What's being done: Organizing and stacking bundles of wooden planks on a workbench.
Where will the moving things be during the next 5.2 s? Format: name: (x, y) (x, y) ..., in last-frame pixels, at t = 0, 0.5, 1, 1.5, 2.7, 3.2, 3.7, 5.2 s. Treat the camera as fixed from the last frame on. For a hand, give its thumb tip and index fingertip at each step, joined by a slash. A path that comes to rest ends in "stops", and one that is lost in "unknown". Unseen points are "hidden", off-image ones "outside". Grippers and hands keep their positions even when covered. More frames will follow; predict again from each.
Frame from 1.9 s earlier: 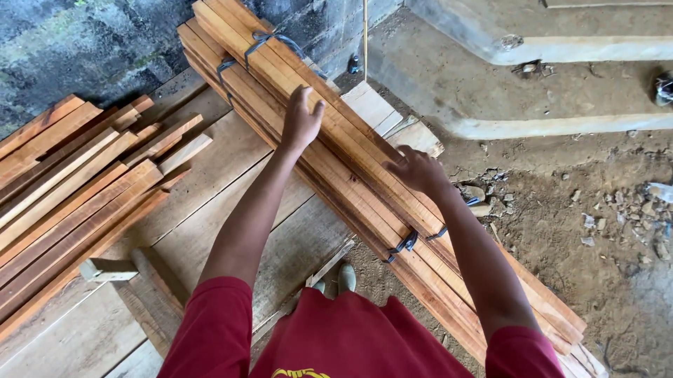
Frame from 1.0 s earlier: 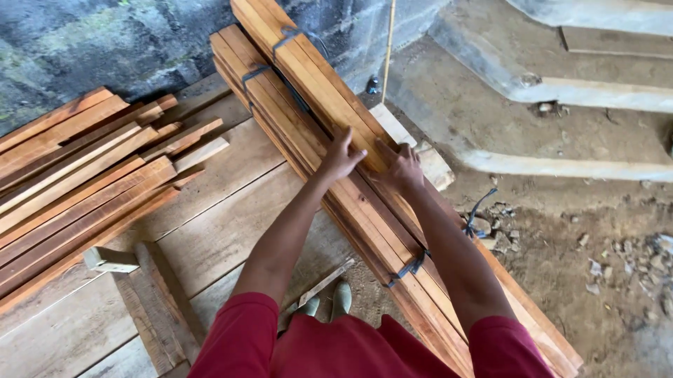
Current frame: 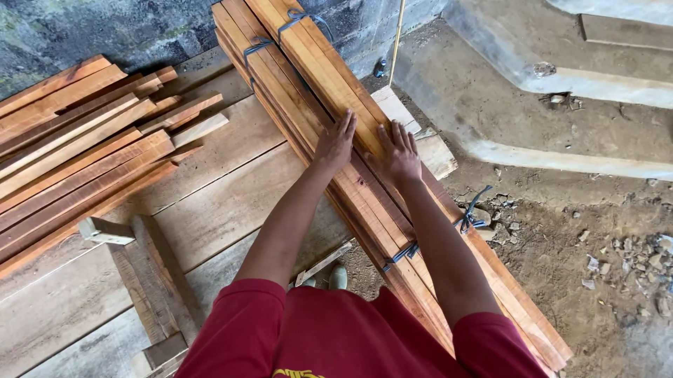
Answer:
tied bundle of wooden planks: (387, 147) (392, 154) (78, 96) stops
long reddish-orange wooden plank: (53, 103) (53, 103) (53, 103) (53, 103) (53, 103) (53, 103) (53, 103) outside
left hand: (348, 144)/(355, 117) (331, 170)/(337, 161) (216, 194)/(218, 171) (60, 301)/(43, 274) outside outside outside outside
right hand: (366, 156)/(378, 125) (364, 140)/(368, 134) (271, 163)/(280, 126) (130, 253)/(130, 211) outside outside outside (15, 169)/outside

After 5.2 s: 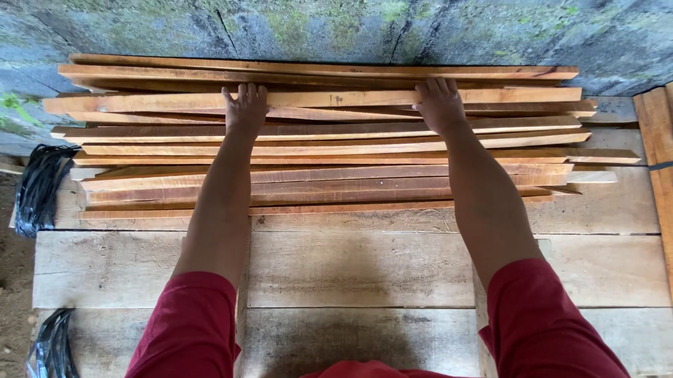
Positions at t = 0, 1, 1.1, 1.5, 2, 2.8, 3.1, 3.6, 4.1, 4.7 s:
long reddish-orange wooden plank: (321, 100) (351, 137) (356, 144) (371, 178) (365, 217) (351, 218) (356, 225) (348, 222) (352, 223) (348, 214)
left hand: (264, 109)/(258, 88) (277, 147)/(275, 140) (280, 159)/(278, 155) (300, 203)/(297, 204) (304, 264)/(310, 252) (295, 236)/(294, 232) (295, 239)/(295, 236) (353, 261)/(361, 231) (280, 256)/(280, 234) (283, 254)/(276, 228)
right hand: (419, 108)/(417, 86) (470, 162)/(474, 148) (476, 169)/(479, 160) (501, 214)/(512, 209) (503, 257)/(518, 255) (453, 245)/(464, 233) (438, 261)/(457, 239) (366, 252)/(366, 234) (476, 259)/(487, 246) (476, 243)/(479, 236)

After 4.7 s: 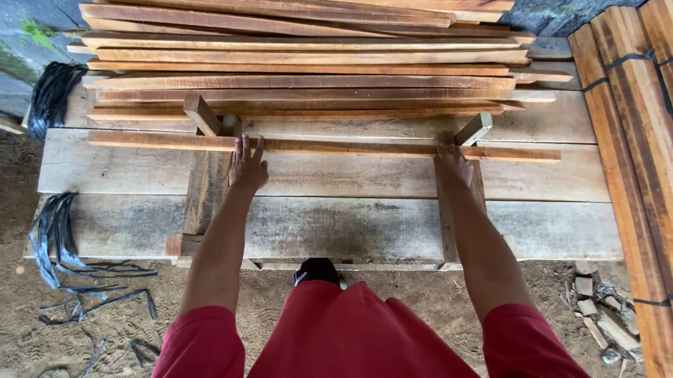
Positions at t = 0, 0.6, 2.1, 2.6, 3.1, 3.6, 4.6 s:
long reddish-orange wooden plank: (326, 147) (328, 187) (329, 232) (329, 231) (331, 231) (329, 230) (325, 228)
left hand: (266, 161)/(261, 137) (261, 193)/(258, 178) (271, 229)/(266, 230) (248, 220)/(243, 220) (249, 219)/(241, 222) (248, 219)/(239, 223) (258, 220)/(246, 224)
right hand: (435, 159)/(438, 152) (431, 197)/(437, 185) (376, 234)/(376, 225) (436, 223)/(441, 233) (437, 224)/(439, 230) (434, 223)/(438, 232) (399, 233)/(409, 238)

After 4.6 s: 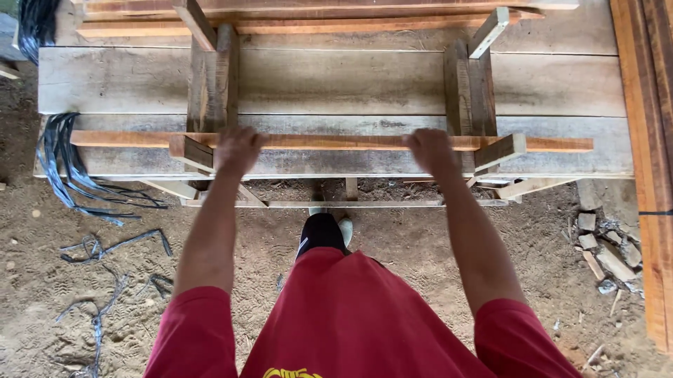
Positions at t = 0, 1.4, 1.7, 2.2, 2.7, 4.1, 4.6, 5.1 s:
long pale brown wooden plank: outside outside outside outside outside outside (330, 18) (335, 82)
left hand: (265, 135)/(252, 142) (258, 119)/(252, 126) (257, 76)/(255, 70) (244, 9)/outside outside outside (253, 35)/(240, 12) (264, 95)/(254, 71)
right hand: (408, 144)/(418, 150) (426, 106)/(442, 119) (429, 61)/(440, 66) (422, 7)/outside outside outside (445, 30)/outside (446, 93)/(462, 73)

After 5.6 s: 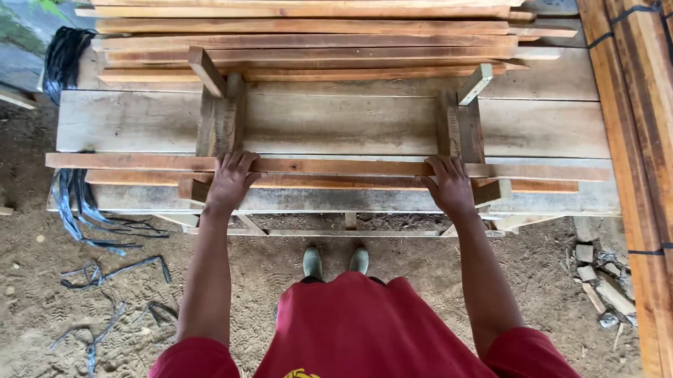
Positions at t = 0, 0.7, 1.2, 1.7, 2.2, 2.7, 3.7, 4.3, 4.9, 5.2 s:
long pale brown wooden plank: (328, 166) (327, 171) (327, 167) (327, 175) (325, 152) (330, 166) (333, 165) (328, 165) stops
left hand: (262, 175)/(257, 157) (254, 177)/(250, 165) (254, 175)/(253, 154) (250, 184)/(247, 167) (250, 151)/(247, 139) (261, 175)/(252, 158) (277, 188)/(271, 157) (277, 162)/(271, 161) (272, 155)/(268, 156) (267, 150)/(261, 159)
right hand: (418, 178)/(427, 160) (421, 186)/(425, 168) (433, 180)/(436, 157) (435, 189)/(439, 172) (428, 161)/(433, 148) (422, 176)/(432, 163) (406, 193)/(414, 163) (402, 159)/(414, 160) (399, 155)/(414, 160) (406, 156)/(419, 160)

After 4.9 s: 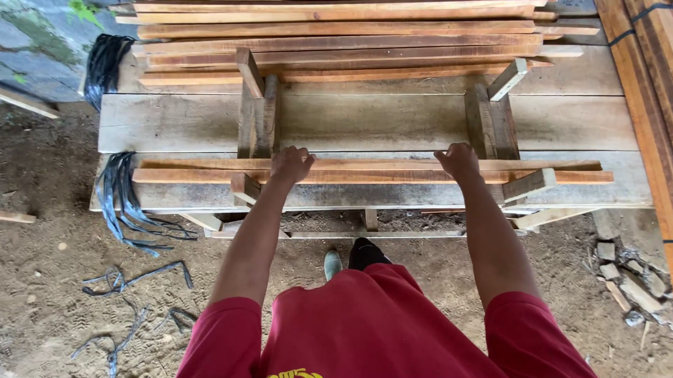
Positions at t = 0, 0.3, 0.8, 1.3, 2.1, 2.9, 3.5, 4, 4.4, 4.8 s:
long golden-orange wooden plank: (334, 76) (334, 76) (334, 76) (334, 76) (330, 70) (358, 50) (362, 138) (368, 173) (370, 179) (371, 178)
left hand: (312, 158)/(306, 160) (302, 154)/(296, 164) (289, 107)/(287, 105) (283, 74)/(282, 55) (305, 81)/(296, 68) (308, 58)/(293, 36) (309, 148)/(298, 134) (305, 180)/(299, 163) (303, 188)/(304, 172) (297, 189)/(303, 171)
right hand: (433, 156)/(447, 160) (438, 157)/(451, 161) (446, 107)/(450, 103) (428, 62)/(427, 39) (413, 72)/(416, 67) (477, 57)/(480, 52) (460, 149)/(471, 134) (460, 183)/(462, 168) (465, 186)/(465, 171) (464, 188)/(465, 171)

